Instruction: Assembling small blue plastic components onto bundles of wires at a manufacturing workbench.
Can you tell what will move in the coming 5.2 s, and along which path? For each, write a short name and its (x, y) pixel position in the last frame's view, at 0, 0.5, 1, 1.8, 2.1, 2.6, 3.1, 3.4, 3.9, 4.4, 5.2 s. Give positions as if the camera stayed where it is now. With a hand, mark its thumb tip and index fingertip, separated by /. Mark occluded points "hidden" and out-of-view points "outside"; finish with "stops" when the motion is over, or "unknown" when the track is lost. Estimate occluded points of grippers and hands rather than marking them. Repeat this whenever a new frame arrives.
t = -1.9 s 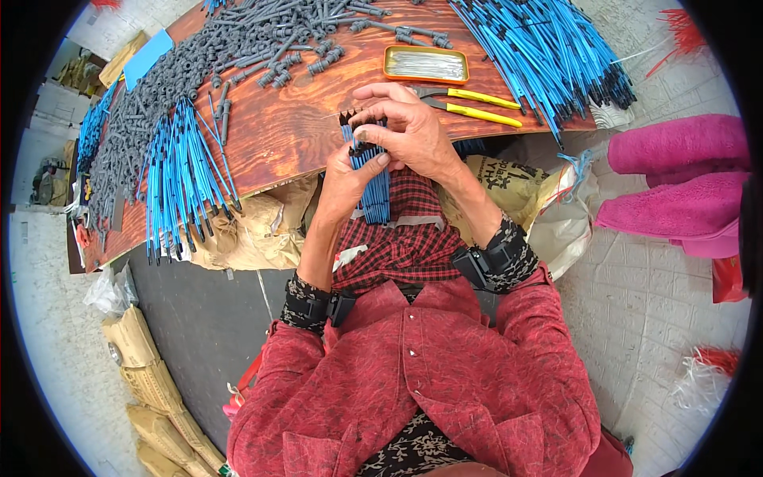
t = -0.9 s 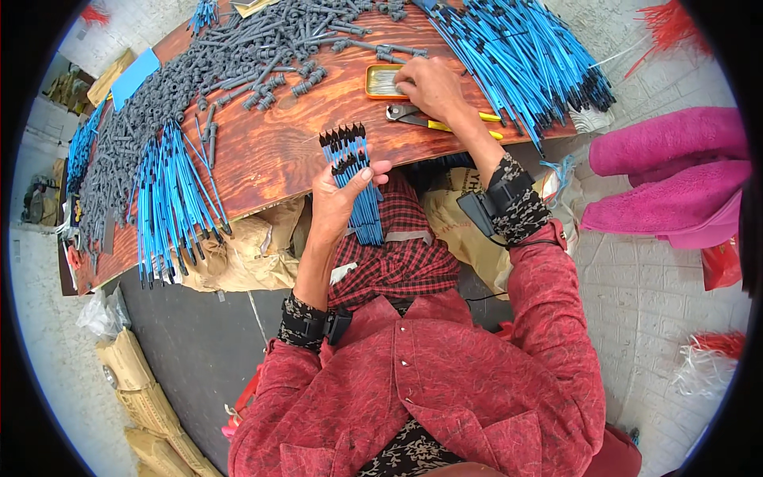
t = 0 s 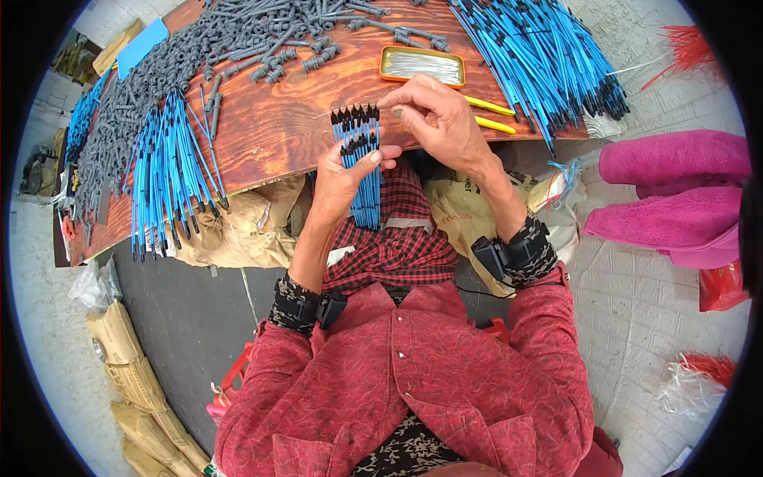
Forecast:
thin metal wire: (377, 110) (387, 111) (385, 112) (366, 112) (353, 112) (370, 115) (368, 117) (367, 117) (366, 118) (366, 118) (351, 116)
right hand: (404, 111)/(392, 102) (400, 114)/(390, 105) (395, 114)/(387, 106) (389, 113)/(379, 104) (391, 111)/(383, 102) (391, 115)/(383, 106) (386, 119)/(378, 111) (386, 120)/(380, 111) (386, 120)/(381, 115) (389, 121)/(381, 114) (382, 123)/(377, 114)

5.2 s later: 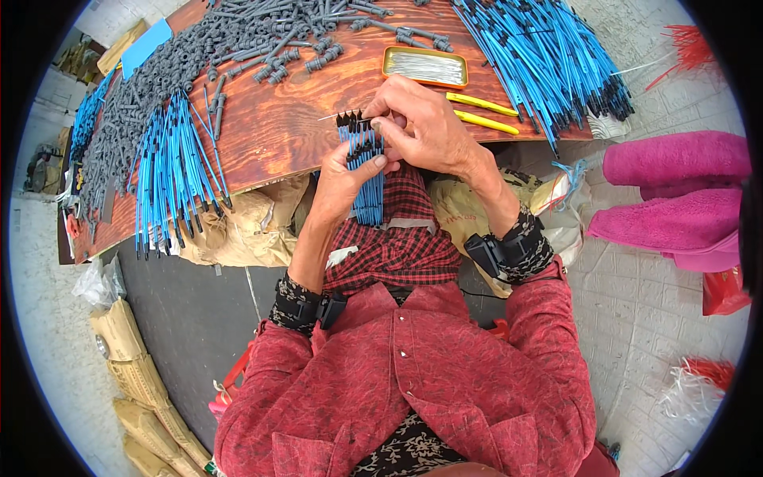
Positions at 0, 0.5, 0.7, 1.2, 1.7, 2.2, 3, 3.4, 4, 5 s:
bundle of blue ribs with black tips: (365, 167) (366, 167) (366, 166) (366, 168) (366, 169) (366, 169) (366, 170) (366, 170) (367, 169) (360, 182)
thin metal wire: (353, 116) (358, 116) (358, 116) (357, 118) (357, 119) (357, 120) (357, 121) (356, 120) hidden (327, 141)
left hand: (384, 158)/(386, 136) (385, 157)/(386, 134) (385, 157)/(386, 134) (385, 157)/(386, 137) (384, 154)/(385, 135) (383, 154)/(385, 137) (382, 155)/(385, 139) (382, 152)/(386, 137) (380, 156)/(383, 143) (355, 191)/(364, 174)
right hand: (384, 123)/(379, 113) (381, 120)/(376, 115) (382, 121)/(374, 115) (378, 123)/(362, 116) (380, 122)/(366, 114) (382, 122)/(369, 115) (379, 121)/(367, 115) (380, 121)/(368, 115) (375, 127)/(364, 116) (389, 147)/(352, 146)

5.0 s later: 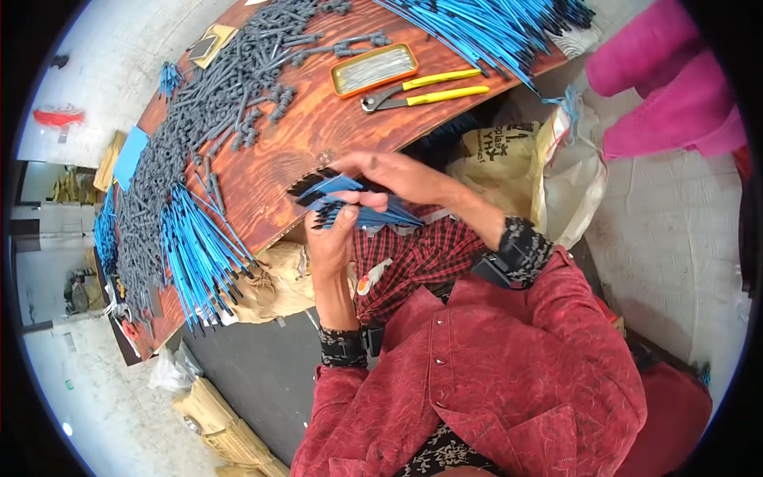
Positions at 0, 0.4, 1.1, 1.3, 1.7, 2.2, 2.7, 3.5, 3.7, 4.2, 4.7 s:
bundle of blue ribs with black tips: (355, 203) (365, 237) (381, 262) (377, 262) (377, 267) (397, 263) (398, 261) (404, 256) (406, 255) (404, 250) (402, 241)
thin metal wire: (310, 179) (309, 186) (333, 213) (326, 220) (324, 236) (344, 215) (347, 213) (362, 217) (365, 211) (371, 197) (367, 192)
left hand: (353, 213)/(356, 194) (341, 231)/(345, 211) (368, 259)/(376, 247) (357, 264)/(372, 254) (356, 264)/(366, 259) (377, 236)/(390, 230) (381, 230)/(389, 222) (403, 233)/(379, 193) (402, 230)/(325, 191) (373, 238)/(271, 220) (396, 209)/(395, 189)
right hand: (365, 161)/(338, 171) (385, 260)/(349, 225) (390, 287)/(376, 270) (386, 286)/(378, 262) (388, 291)/(382, 270) (405, 294)/(389, 280) (389, 266)/(376, 271) (393, 267)/(382, 264) (393, 264)/(384, 265) (391, 257)/(386, 265) (390, 250)/(390, 258)

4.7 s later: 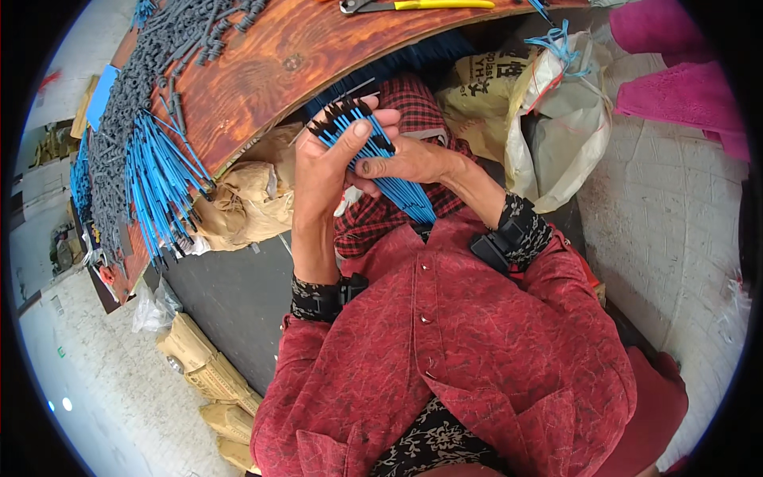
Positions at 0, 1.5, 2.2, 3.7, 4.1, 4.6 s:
bundle of blue ribs with black tips: (372, 160) (370, 145) (400, 155) (374, 161) (370, 158) (362, 168)
thin metal wire: (334, 103) (331, 85) (388, 85) (356, 109) (326, 111) (305, 131)
left hand: (365, 121)/(368, 101) (355, 87)/(371, 87) (390, 128)/(399, 83) (385, 143)/(399, 114) (364, 125)/(382, 127) (378, 170)/(384, 145)
right hand: (357, 170)/(358, 179) (349, 134)/(339, 140) (389, 151)/(379, 159) (357, 170)/(356, 173) (359, 179)/(341, 122) (354, 190)/(335, 162)

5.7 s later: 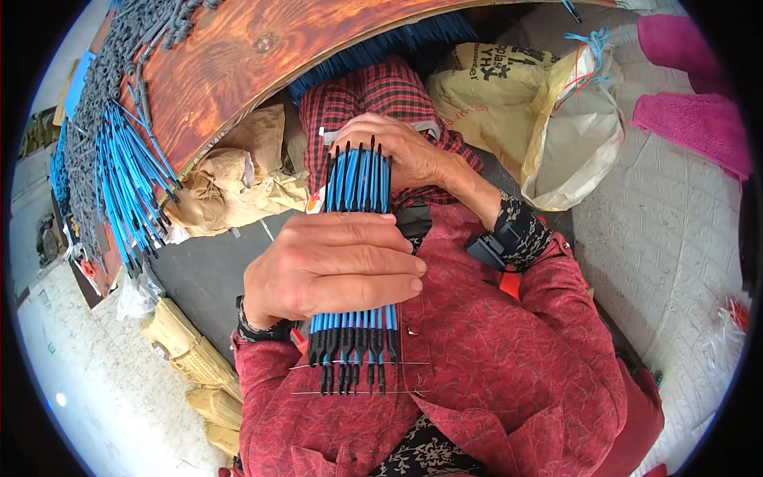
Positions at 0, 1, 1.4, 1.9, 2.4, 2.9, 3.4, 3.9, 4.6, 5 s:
bundle of blue ribs with black tips: (354, 262) (350, 270) (372, 254) (330, 221) (287, 180) (250, 170) (283, 136) (272, 124) (259, 106) (265, 103)
thin metal wire: (355, 394) (344, 399) (379, 372) (348, 358) (306, 282) (271, 257) (303, 205) (291, 178) (273, 148) (282, 145)
left hand: (386, 305)/(411, 285) (377, 311)/(408, 294) (390, 291)/(415, 277) (347, 271)/(373, 243) (306, 212)/(323, 182) (290, 197)/(296, 164) (301, 169)/(310, 132) (302, 155)/(306, 115) (301, 125)/(300, 96) (302, 121)/(308, 88)
right hand: (360, 173)/(342, 151) (371, 210)/(342, 163) (366, 189)/(342, 159) (330, 156)/(276, 116) (317, 148)/(267, 100) (337, 109)/(306, 74) (326, 67)/(339, 65) (315, 68)/(304, 54) (315, 110)/(278, 85) (292, 133)/(264, 96)

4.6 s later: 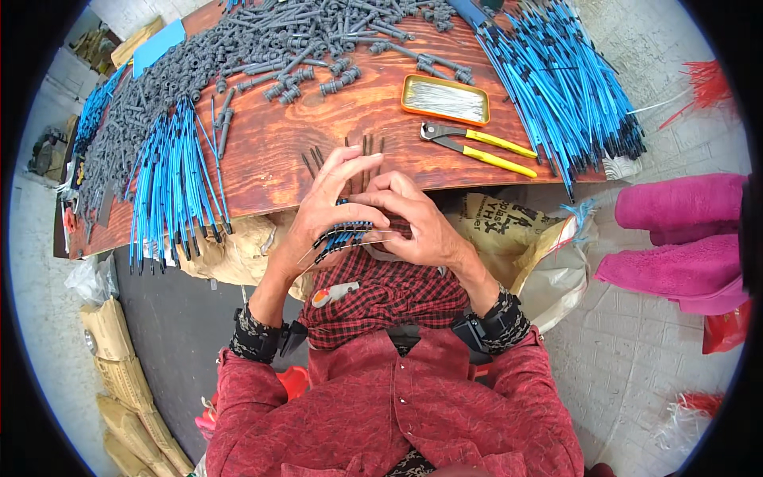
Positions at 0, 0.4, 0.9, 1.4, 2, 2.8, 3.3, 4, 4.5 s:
bundle of blue ribs with black tips: (345, 210) (352, 210) (345, 205) (350, 204) (367, 202) (376, 191) (360, 192) (363, 194) (366, 195)
thin metal wire: (343, 247) (353, 248) (340, 235) (349, 222) (375, 219) (380, 184) (356, 181) (352, 175) (363, 178)
left hand: (374, 240)/(384, 220) (378, 239)/(393, 219) (381, 242)/(389, 215) (367, 262)/(362, 154) (379, 252)/(384, 143) (379, 243)/(406, 145) (396, 231)/(411, 182) (391, 211)/(397, 194) (397, 215)/(404, 190)
right hand: (380, 231)/(364, 201) (357, 240)/(350, 203) (349, 237)/(345, 205) (351, 237)/(344, 210) (363, 235)/(357, 208) (361, 226)/(359, 188) (357, 217)/(354, 189) (400, 215)/(395, 189) (401, 206)/(391, 186)

